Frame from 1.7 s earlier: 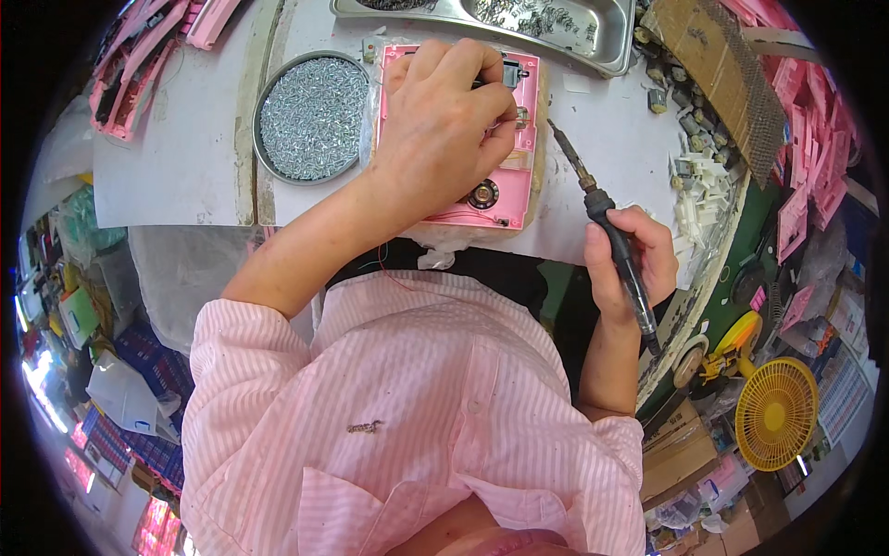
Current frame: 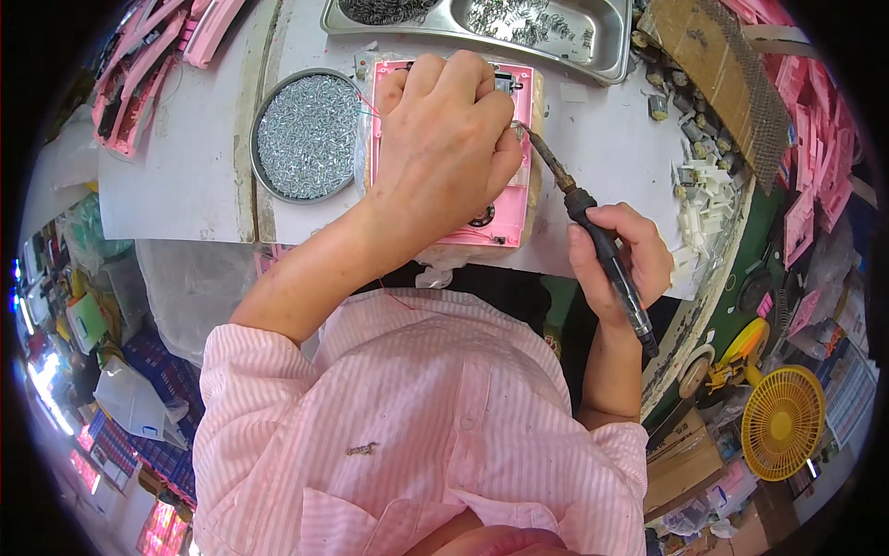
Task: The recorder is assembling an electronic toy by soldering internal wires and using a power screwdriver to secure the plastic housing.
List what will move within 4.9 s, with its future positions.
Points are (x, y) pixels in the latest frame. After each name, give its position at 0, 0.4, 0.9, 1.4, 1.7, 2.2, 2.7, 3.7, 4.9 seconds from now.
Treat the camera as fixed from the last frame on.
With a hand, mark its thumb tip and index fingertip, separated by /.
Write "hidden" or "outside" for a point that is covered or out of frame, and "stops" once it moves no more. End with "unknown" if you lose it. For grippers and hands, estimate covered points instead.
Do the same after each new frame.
black soldering iron: (597, 239) (595, 237) (599, 241) (634, 241) (630, 202) (548, 113) (539, 103) (577, 207) (576, 193)
thin red wire: (369, 106) (369, 106) (369, 106) (407, 108) (432, 110) (476, 116) (474, 104) (458, 105) (448, 110)
left hand: (504, 134)/(496, 128) (507, 134)/(498, 128) (507, 133)/(495, 126) (389, 149)/(376, 123) (457, 110)/(454, 109) (467, 138)/(466, 131) (464, 115)/(470, 128) (451, 115)/(437, 108) (453, 112)/(439, 107)
right hand: (568, 225)/(595, 210) (566, 223)/(593, 209) (571, 229)/(597, 210) (608, 229)/(636, 214) (606, 196)/(639, 174) (491, 127)/(516, 52) (489, 121)/(519, 53) (539, 195)/(564, 166) (543, 188)/(552, 158)

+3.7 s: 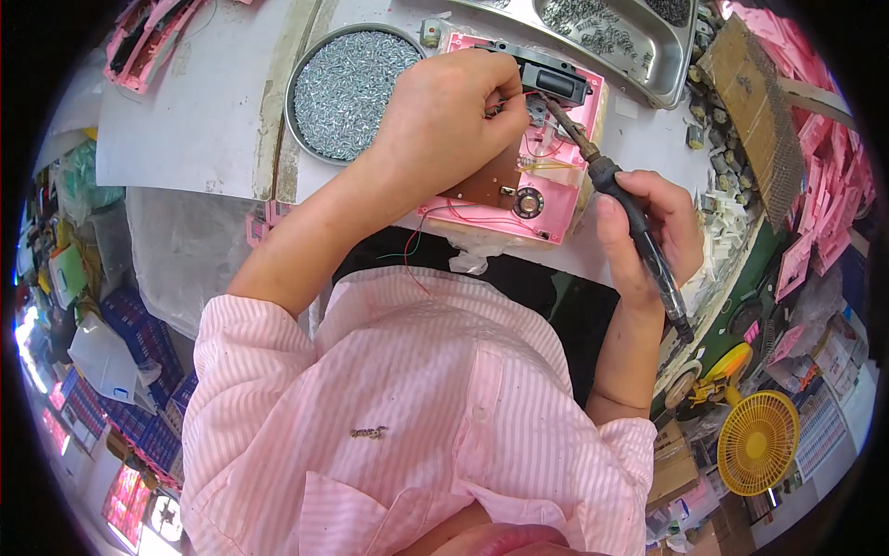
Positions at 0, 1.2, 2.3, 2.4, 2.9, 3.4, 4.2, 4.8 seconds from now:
black soldering iron: (629, 218) (630, 205) (668, 247) (668, 248) (681, 260) (674, 274) (628, 285) (645, 288)
thin red wire: (528, 95) (522, 98) (503, 97) (504, 97) (493, 87) stops
left hand: (517, 102)/(504, 92) (520, 100)/(508, 93) (521, 98)/(505, 94) (520, 97)/(504, 94) (518, 141)/(511, 112) (532, 179)/(537, 170) (521, 187)/(537, 179) (521, 191)/(537, 183)
right hand: (595, 200)/(624, 177) (597, 193)/(615, 168) (647, 241)/(674, 222) (647, 238)/(674, 220) (660, 257)/(688, 242) (652, 264)/(681, 248) (606, 280)/(620, 261) (626, 285)/(647, 265)

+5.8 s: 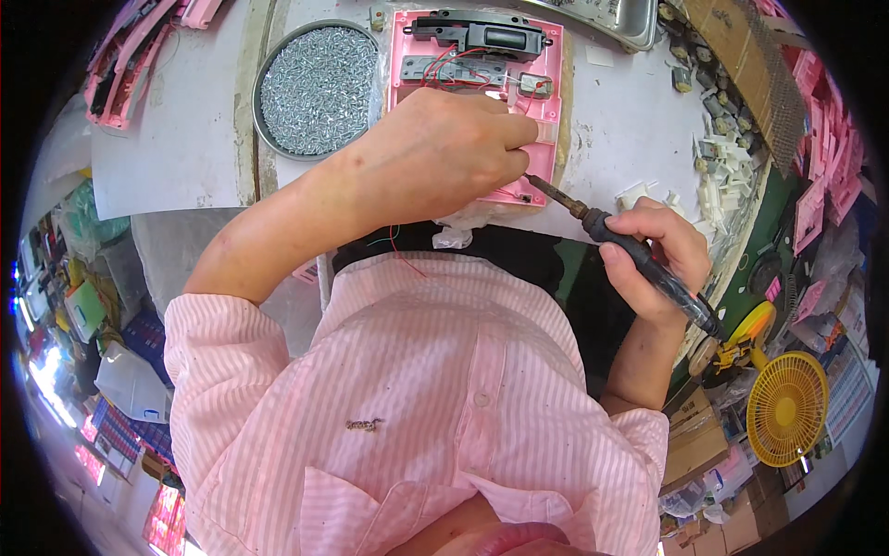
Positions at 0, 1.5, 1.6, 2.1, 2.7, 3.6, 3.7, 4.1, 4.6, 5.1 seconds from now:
pink plastic housing cover: hidden hidden hidden hidden hidden hidden (801, 228) (826, 250) (675, 60) (332, 15)
left hand: (486, 173)/(511, 160) (468, 123)/(497, 63) (487, 120)/(507, 57) (507, 97)/(522, 81) (483, 94)/(494, 76) (427, 175)/(513, 93) (427, 171)/(514, 101) (429, 160)/(520, 114) (584, 106)/(600, 69) (248, 50)/(262, 31)
right hand: (600, 247)/(616, 222) (705, 278)/(700, 247) (522, 236)/(538, 187) (561, 145)/(569, 130) (547, 88)/(568, 99) (822, 170)/(830, 171) (805, 193)/(813, 194) (841, 248)/(846, 254) (695, 192)/(735, 133) (562, 91)/(565, 91)

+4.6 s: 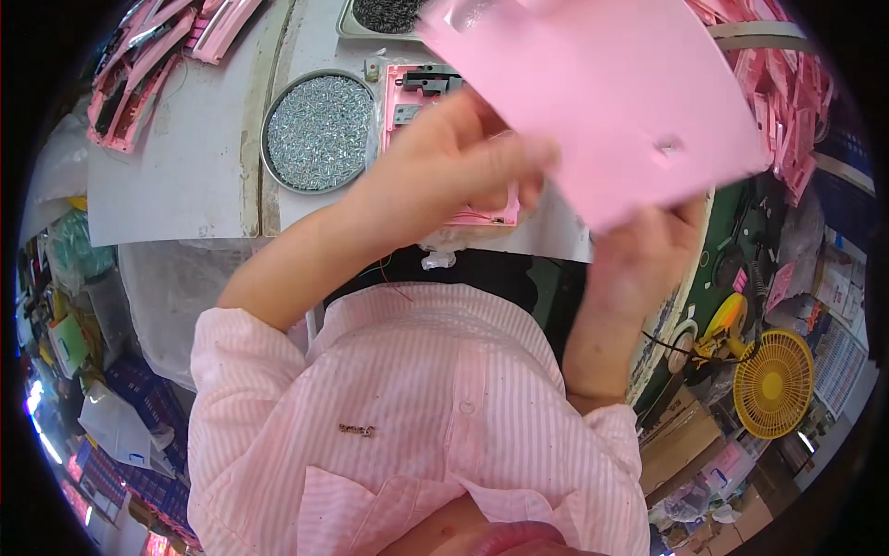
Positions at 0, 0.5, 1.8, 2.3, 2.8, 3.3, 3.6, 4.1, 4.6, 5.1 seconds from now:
pink plastic housing cover: (604, 90) (339, 68) (641, 146) (631, 144) (410, 57) (398, 68) (386, 72) (371, 80) (355, 82) (395, 91)
left hand: (535, 136)/(548, 107) (272, 91)/(282, 75) (516, 133)/(490, 130) (492, 98)/(491, 83) (302, 64)/(326, 47) (327, 77)/(339, 57) (323, 88)/(335, 64) (312, 98)/(320, 71) (298, 104)/(307, 77) (358, 114)/(368, 87)
right hand: (633, 191)/(665, 139) (522, 128)/(525, 128) (690, 203)/(692, 170) (686, 197)/(683, 165) (548, 108)/(544, 94) (523, 126)/(526, 128) (522, 130)/(529, 130) (528, 122)/(527, 131) (527, 121)/(527, 130) (543, 94)/(565, 50)

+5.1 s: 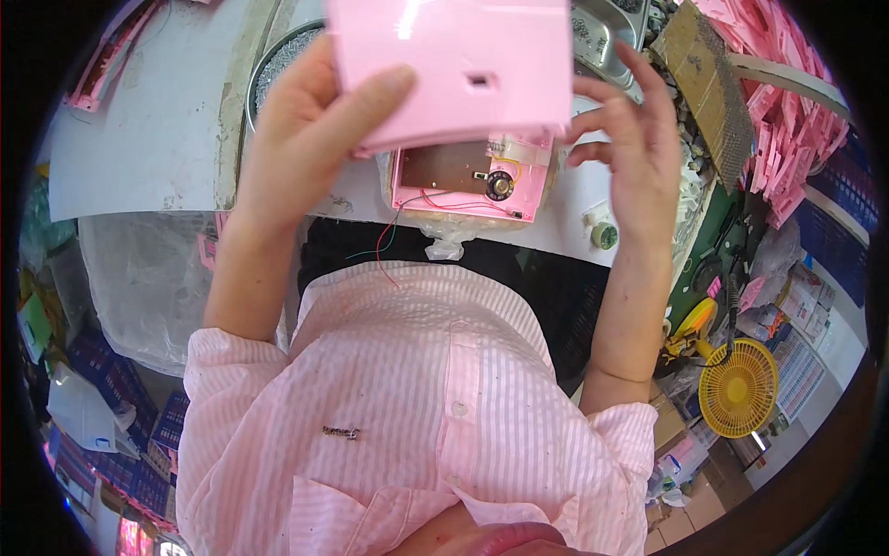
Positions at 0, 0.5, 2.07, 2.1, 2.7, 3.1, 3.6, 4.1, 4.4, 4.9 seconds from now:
pink plastic housing cover: (451, 58) (495, 116) (480, 119) (480, 121) (465, 120) (456, 119) (452, 123) (456, 118) (487, 117) (609, 142)
left hand: (396, 76)/(403, 46) (445, 149)/(440, 58) (417, 169)/(411, 98) (418, 167)/(414, 98) (325, 103)/(319, 89) (343, 78)/(323, 82) (392, 164)/(378, 144) (402, 196)/(396, 172) (401, 197)/(391, 176) (489, 118)/(481, 104)
right hand: (597, 97)/(619, 54) (531, 174)/(553, 126) (481, 161)/(489, 89) (479, 159)/(488, 88) (513, 132)/(534, 56) (426, 191)/(442, 74) (445, 226)/(429, 81) (445, 205)/(436, 74) (461, 209)/(498, 50) (619, 215)/(699, 112)

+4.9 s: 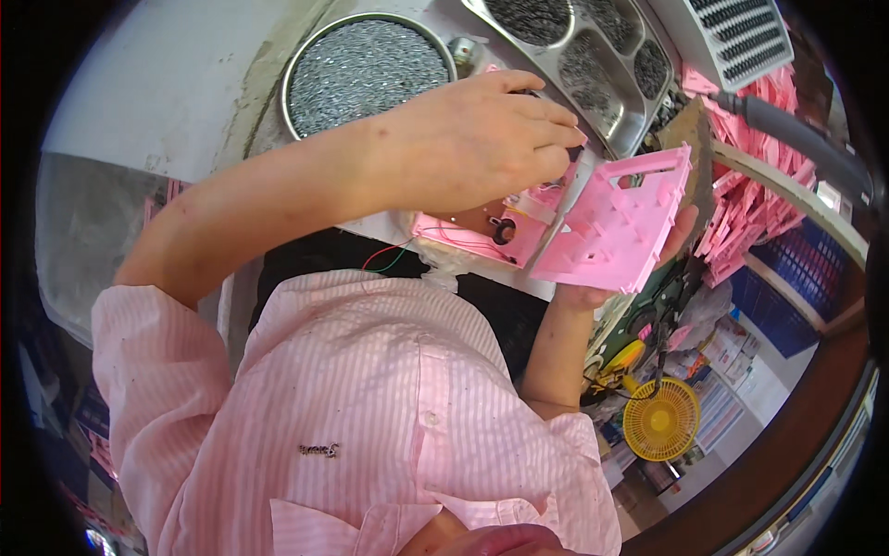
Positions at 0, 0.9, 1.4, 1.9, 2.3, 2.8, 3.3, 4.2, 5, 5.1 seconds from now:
pink plastic housing cover: (615, 222) (643, 272) (625, 287) (613, 257) (547, 169) (529, 180) (516, 182) (544, 182) stops
gray power screwdriver: (795, 135) (795, 135) (795, 135) (795, 135) hidden hidden hidden (785, 277) (733, 339) (730, 339)
left hand: (530, 177)/(525, 161) (436, 110)/(441, 110) (509, 306)/(504, 301) (542, 302)/(528, 293) (498, 161)/(472, 157) (457, 176)/(436, 172) (439, 184)/(412, 186) (520, 232)/(527, 228) (522, 241)/(553, 209) (506, 238)/(550, 202)
right hand: (617, 287)/(689, 214) (623, 320)/(706, 260) (538, 328)/(675, 270) (603, 307)/(671, 270) (556, 204)/(591, 174) (524, 213)/(548, 177) (526, 216)/(535, 173) (757, 247)/(795, 170) (721, 346)/(743, 293) (728, 334)/(742, 290)

